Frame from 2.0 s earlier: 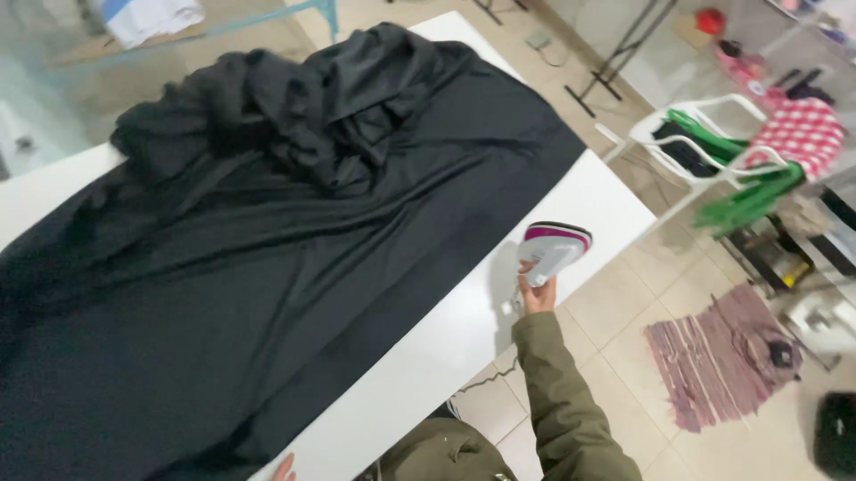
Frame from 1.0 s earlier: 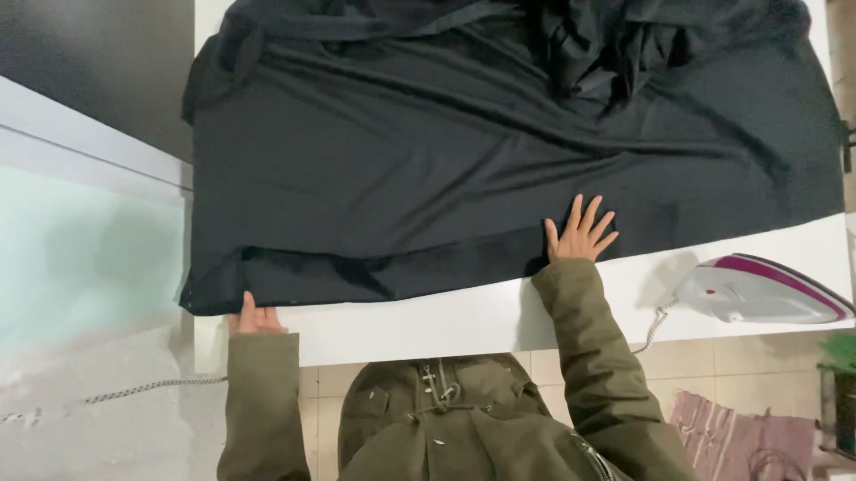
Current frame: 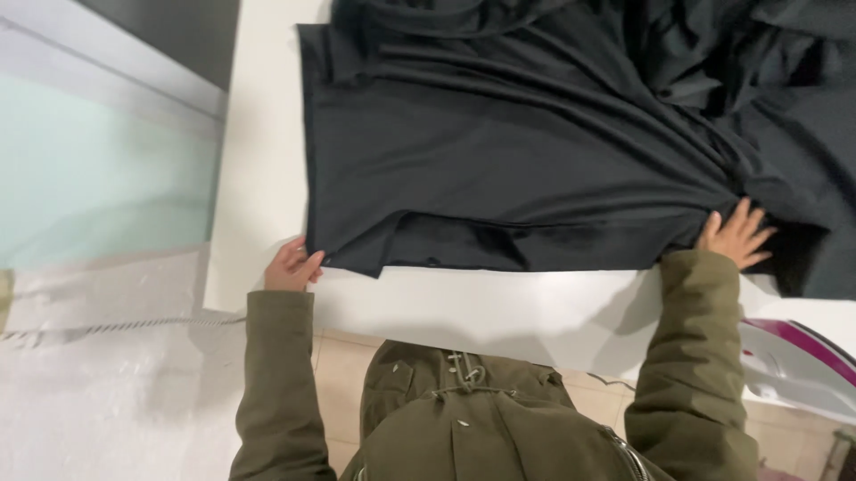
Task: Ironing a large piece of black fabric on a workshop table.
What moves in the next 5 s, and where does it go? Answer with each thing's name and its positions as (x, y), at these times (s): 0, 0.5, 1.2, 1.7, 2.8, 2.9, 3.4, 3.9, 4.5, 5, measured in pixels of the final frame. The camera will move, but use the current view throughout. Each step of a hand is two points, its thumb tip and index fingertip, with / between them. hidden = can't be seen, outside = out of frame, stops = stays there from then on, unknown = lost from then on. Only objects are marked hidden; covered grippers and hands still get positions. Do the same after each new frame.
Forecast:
large black fabric: (568, 134) (577, 138) (590, 156) (575, 147) (578, 171) (580, 171) (570, 174) (550, 172) stops
left hand: (317, 256)/(305, 242) (311, 252)/(306, 245) (352, 301)/(359, 283) (328, 247)/(307, 222) (320, 249)/(311, 236) (317, 251)/(308, 230) (492, 302)/(487, 261) (489, 303)/(494, 267) stops
right hand: (709, 212)/(745, 197) (627, 220)/(671, 194) (534, 263)/(540, 226) (534, 276)/(536, 242) (536, 230)/(538, 224) (535, 230)/(538, 224) (531, 233)/(534, 226) (522, 301)/(528, 263) (532, 303)/(556, 260) (714, 377)/(747, 389)

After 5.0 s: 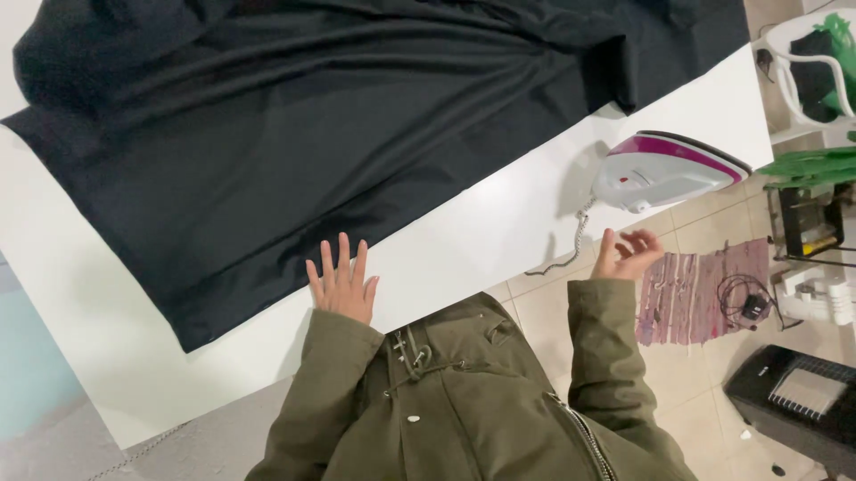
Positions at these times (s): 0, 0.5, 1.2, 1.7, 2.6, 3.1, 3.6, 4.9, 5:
white and magenta iron: (665, 172) (672, 165) (381, 240) (375, 230) (375, 232) (377, 233) (379, 236) (397, 219) (394, 211)
left hand: (377, 278)/(362, 243) (378, 277)/(359, 243) (350, 277)/(355, 242) (351, 272)/(353, 241) (359, 230)/(336, 198) stops
right hand: (605, 232)/(633, 228) (636, 193)/(659, 177) (389, 231)/(400, 225) (384, 223)/(399, 220) (383, 220)/(395, 214) (385, 222)/(397, 217) (386, 225)/(399, 218) (404, 204)/(418, 203) (406, 198)/(417, 196)

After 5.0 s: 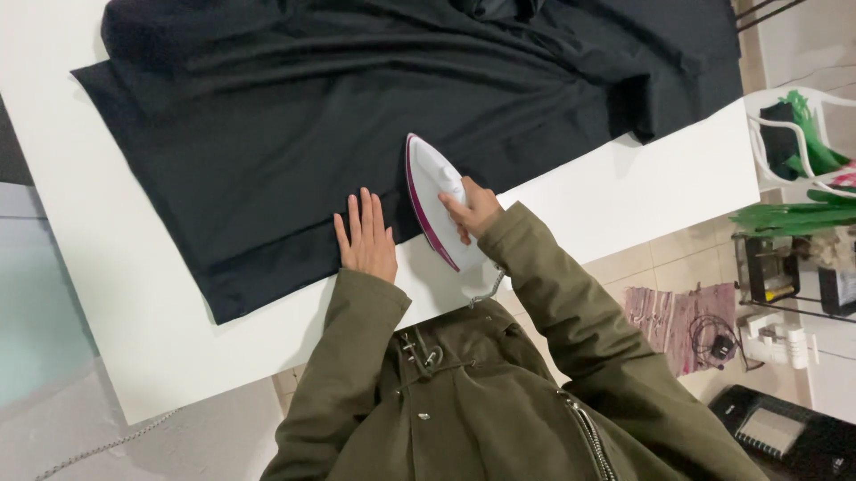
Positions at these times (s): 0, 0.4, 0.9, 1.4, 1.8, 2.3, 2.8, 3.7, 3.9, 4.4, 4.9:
white and magenta iron: (439, 202) (452, 205) (462, 200) (471, 195) (468, 195) (471, 192) (475, 190) (510, 192) (500, 183) (501, 181) (494, 185)
left hand: (391, 230)/(373, 196) (390, 231)/(373, 197) (389, 230)/(372, 197) (389, 232)/(374, 196) (435, 211)/(424, 174) (435, 213)/(429, 177) (435, 214)/(428, 178) (463, 201)/(456, 165) (464, 203)/(457, 166) (464, 204)/(457, 167) (455, 209)/(448, 171)
right hand: (441, 195)/(448, 195) (451, 196)/(459, 202) (463, 191)/(469, 196) (471, 186)/(478, 192) (468, 186)/(476, 190) (473, 185)/(481, 190) (476, 181)/(487, 188) (517, 184)/(521, 192) (507, 182)/(514, 191) (505, 177)/(513, 186) (497, 182)/(502, 187)

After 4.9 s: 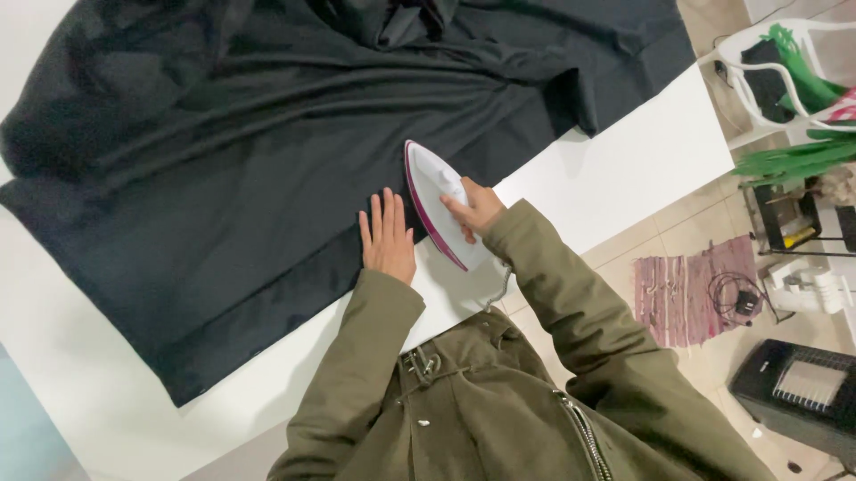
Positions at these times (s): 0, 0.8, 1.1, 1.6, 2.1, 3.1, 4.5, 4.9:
white and magenta iron: (441, 204) (356, 255) (336, 268) (320, 275) (319, 292) (321, 273) (338, 273) (330, 270)
left hand: (411, 234)/(395, 199) (300, 315)/(271, 290) (287, 326)/(258, 303) (292, 323)/(258, 303) (296, 309)/(259, 287) (297, 308)/(267, 282) (313, 302)/(287, 275) (312, 303)/(286, 277)
right hand: (442, 201)/(451, 204) (354, 258)/(362, 240) (332, 274)/(345, 258) (312, 281)/(327, 267) (309, 289)/(328, 277) (315, 279)/(326, 258) (323, 284)/(345, 268) (320, 281)/(342, 267)

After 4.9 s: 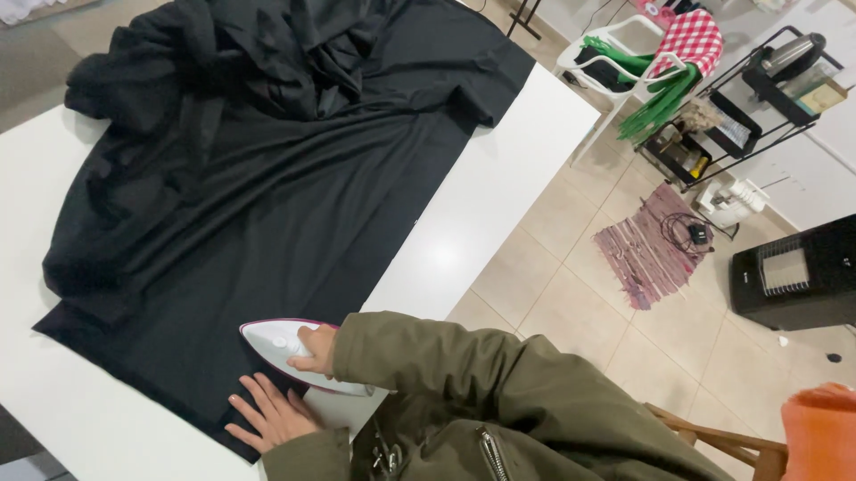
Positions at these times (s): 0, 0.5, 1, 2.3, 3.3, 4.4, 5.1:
white and magenta iron: (297, 351) (298, 351) (296, 353) (295, 349) (310, 331) (313, 321) (313, 314)
left hand: (291, 390)/(258, 376) (293, 389)/(259, 376) (290, 389)/(255, 373) (290, 388)/(254, 374) (285, 391)/(247, 379) (284, 342)/(252, 323) (288, 344)/(254, 325)
right hand: (290, 363)/(308, 346) (291, 363)/(307, 345) (287, 362)/(305, 345) (285, 353)/(304, 338) (301, 329)/(317, 316) (298, 316)/(312, 302) (302, 310)/(315, 296)

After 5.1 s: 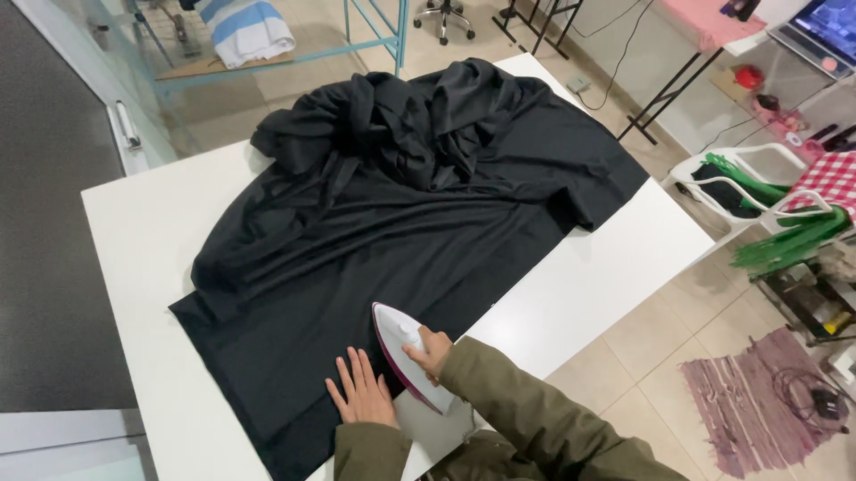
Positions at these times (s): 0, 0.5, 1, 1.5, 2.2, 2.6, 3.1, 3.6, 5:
white and magenta iron: (409, 354) (412, 355) (418, 355) (424, 353) (428, 350) (437, 349) (544, 296) (562, 307) (539, 306)
left hand: (380, 376)/(359, 350) (379, 381)/(358, 354) (388, 376)/(367, 351) (394, 373)/(374, 346) (392, 382)/(369, 357) (393, 382)/(370, 357) (393, 388)/(369, 363) (390, 404)/(366, 379) outside
right hand: (403, 347)/(414, 339) (406, 346)/(416, 342) (411, 347)/(421, 340) (421, 350)/(430, 347) (425, 350)/(437, 349) (437, 346)/(447, 346) (546, 322)/(549, 304) (553, 336)/(558, 325) (397, 333)/(401, 301)

